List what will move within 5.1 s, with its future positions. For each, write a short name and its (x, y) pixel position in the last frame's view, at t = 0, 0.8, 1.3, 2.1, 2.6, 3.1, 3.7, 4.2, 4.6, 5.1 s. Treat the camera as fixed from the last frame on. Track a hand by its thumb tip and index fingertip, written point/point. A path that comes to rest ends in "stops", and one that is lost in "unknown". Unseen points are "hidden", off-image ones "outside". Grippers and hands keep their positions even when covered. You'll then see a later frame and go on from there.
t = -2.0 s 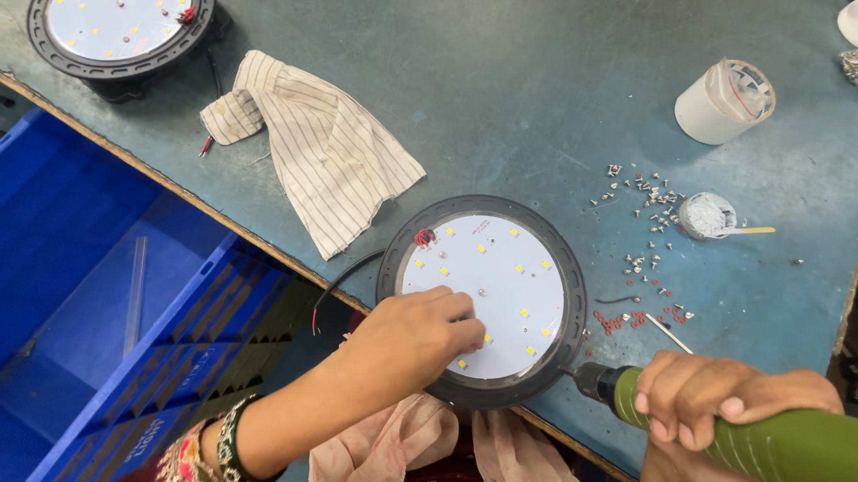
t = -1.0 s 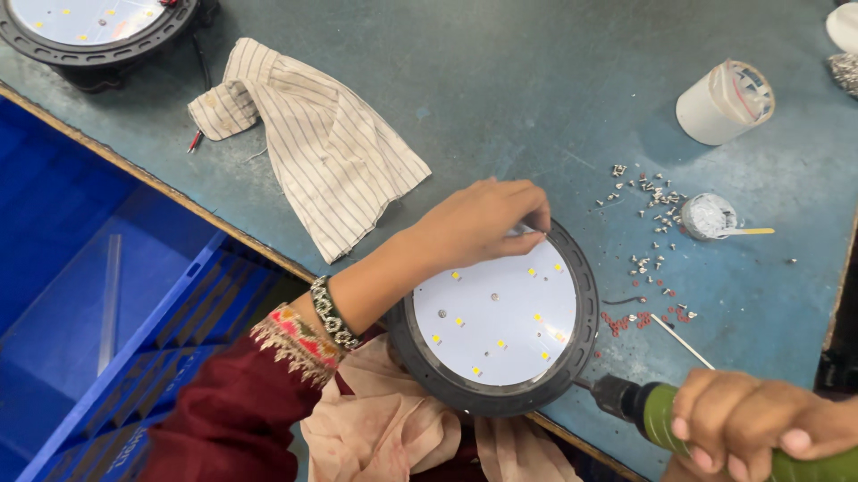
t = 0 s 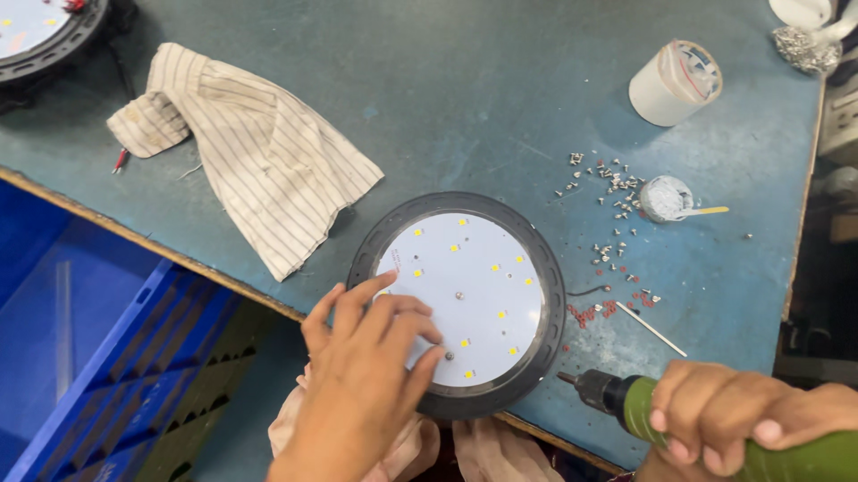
round black LED lamp with white board: (457, 303) (453, 302) (453, 302) (453, 302) (453, 302) (453, 302) (453, 302) (453, 302) (440, 283) (413, 304)
green electric screwdriver: (731, 432) (723, 427) (712, 413) (726, 398) (725, 389) (729, 393) (727, 389) (737, 393) (752, 402) (736, 430)
left hand: (439, 355)/(434, 337) (493, 343)/(492, 339) (492, 335)/(502, 329) (496, 325)/(497, 304) (498, 271)/(496, 256) (489, 288)/(494, 276) (498, 276)/(498, 267) (521, 337)/(535, 266) (451, 383)/(493, 354) (349, 292)/(318, 238)
right hand: (797, 460)/(773, 428) (719, 451)/(764, 421) (804, 432)/(748, 406) (762, 419)/(767, 392) (678, 408)/(753, 382) (661, 399)/(737, 374) (812, 456)/(710, 366) (819, 481)/(714, 375) outside/(744, 384) outside/(756, 407)

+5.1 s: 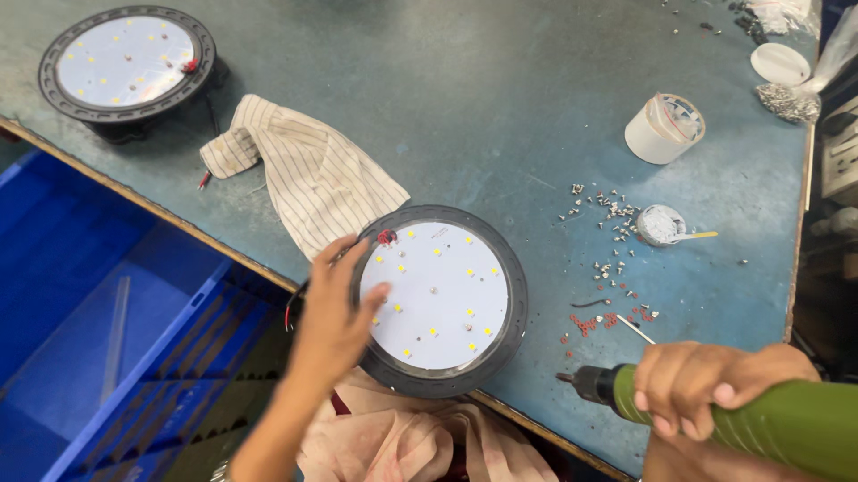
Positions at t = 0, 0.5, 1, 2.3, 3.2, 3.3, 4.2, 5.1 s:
round black LED lamp with white board: (433, 299) (456, 305) (482, 315) (477, 306) stops
green electric screwdriver: (717, 412) (688, 410) (671, 367) (596, 363) (583, 368) (584, 373) (626, 377) (693, 435)
left hand: (381, 281)/(359, 236) (430, 247)/(445, 219) (466, 270)/(471, 240) (456, 359)/(455, 351) (452, 359)/(450, 354) (454, 366)/(450, 353) (437, 385)/(432, 348) (427, 366)/(434, 349)
right hand: (841, 466)/(734, 392) (808, 473)/(673, 394) (812, 437)/(644, 353) (677, 397)/(620, 356) (640, 374)/(620, 371) (641, 383)/(615, 369) (685, 381)/(668, 376) (683, 449)/(705, 454)

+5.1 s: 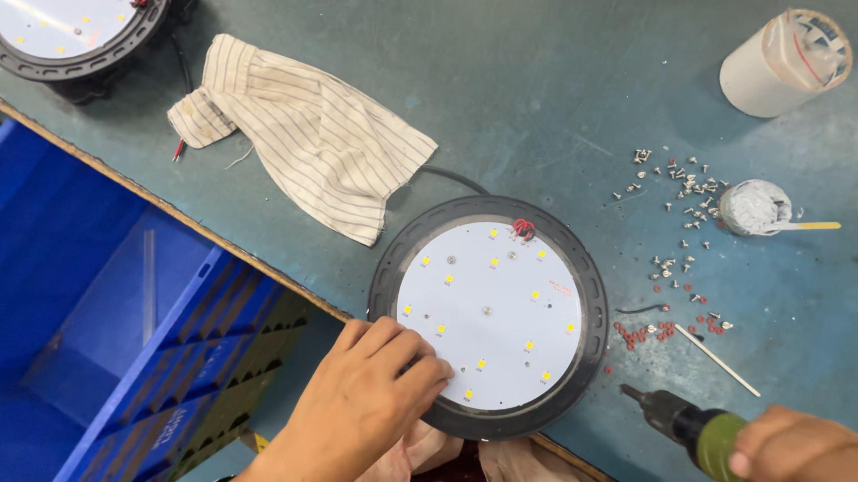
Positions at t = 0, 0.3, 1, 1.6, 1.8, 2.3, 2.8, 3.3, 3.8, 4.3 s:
green electric screwdriver: (784, 463) (762, 460) (782, 450) (794, 453) (794, 452) (781, 450) (790, 467) (787, 453) (766, 433) (765, 429)
small silver screw: hidden hidden (483, 349) (477, 354) hidden hidden hidden hidden (493, 307) (479, 305)
left hand: (435, 391)/(441, 374) (443, 383)/(447, 367) (473, 357)/(473, 344) (464, 331)/(474, 315) (474, 365)/(480, 343) (500, 345)/(505, 331) (510, 323)/(516, 310) (543, 306)/(544, 294) (480, 314)/(485, 299) (464, 315)/(462, 301)
right hand: (767, 480)/outside (764, 479)/outside (723, 447)/(825, 442) (723, 458)/(829, 433) (727, 458)/(824, 434) (714, 452)/(813, 435) (745, 475)/(819, 469) (716, 453)/(813, 436) (707, 446)/(808, 419) (704, 439)/(800, 410)

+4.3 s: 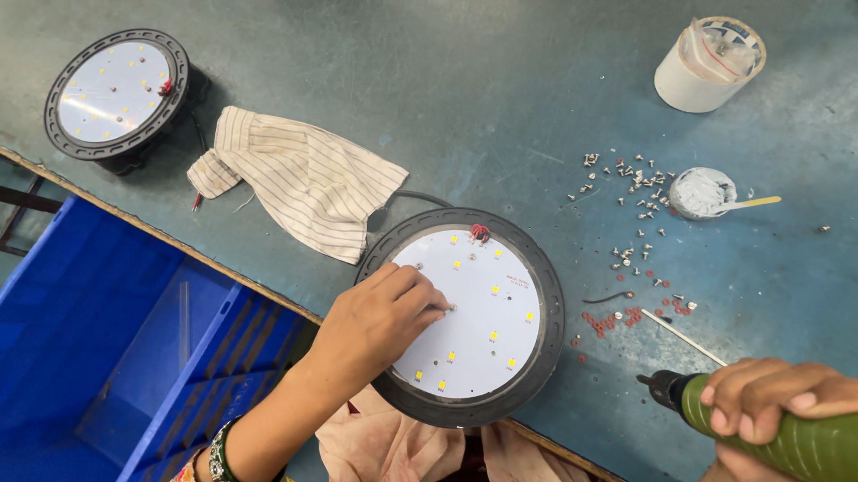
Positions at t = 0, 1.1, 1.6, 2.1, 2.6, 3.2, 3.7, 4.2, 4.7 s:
green electric screwdriver: (772, 427) (802, 437) (798, 431) (801, 454) (762, 372) (759, 378) (760, 391) (705, 384) (748, 412)
small silver screw: (450, 308) hidden hidden hidden (539, 313) (539, 316) (543, 318) stops
left hand: (440, 318)/(436, 305) (516, 315)/(512, 301) (510, 320)/(509, 315) (522, 311)/(521, 299) (530, 318)/(532, 310) (533, 321)/(538, 313) (539, 324)/(539, 317) stops
right hand: (711, 442)/(804, 404) (725, 448)/(826, 415) (722, 446)/(808, 411) (747, 468)/(832, 439) outside/(759, 365) outside/(767, 378) outside/(811, 385) (828, 428)/(755, 365) (831, 410)/(759, 419)

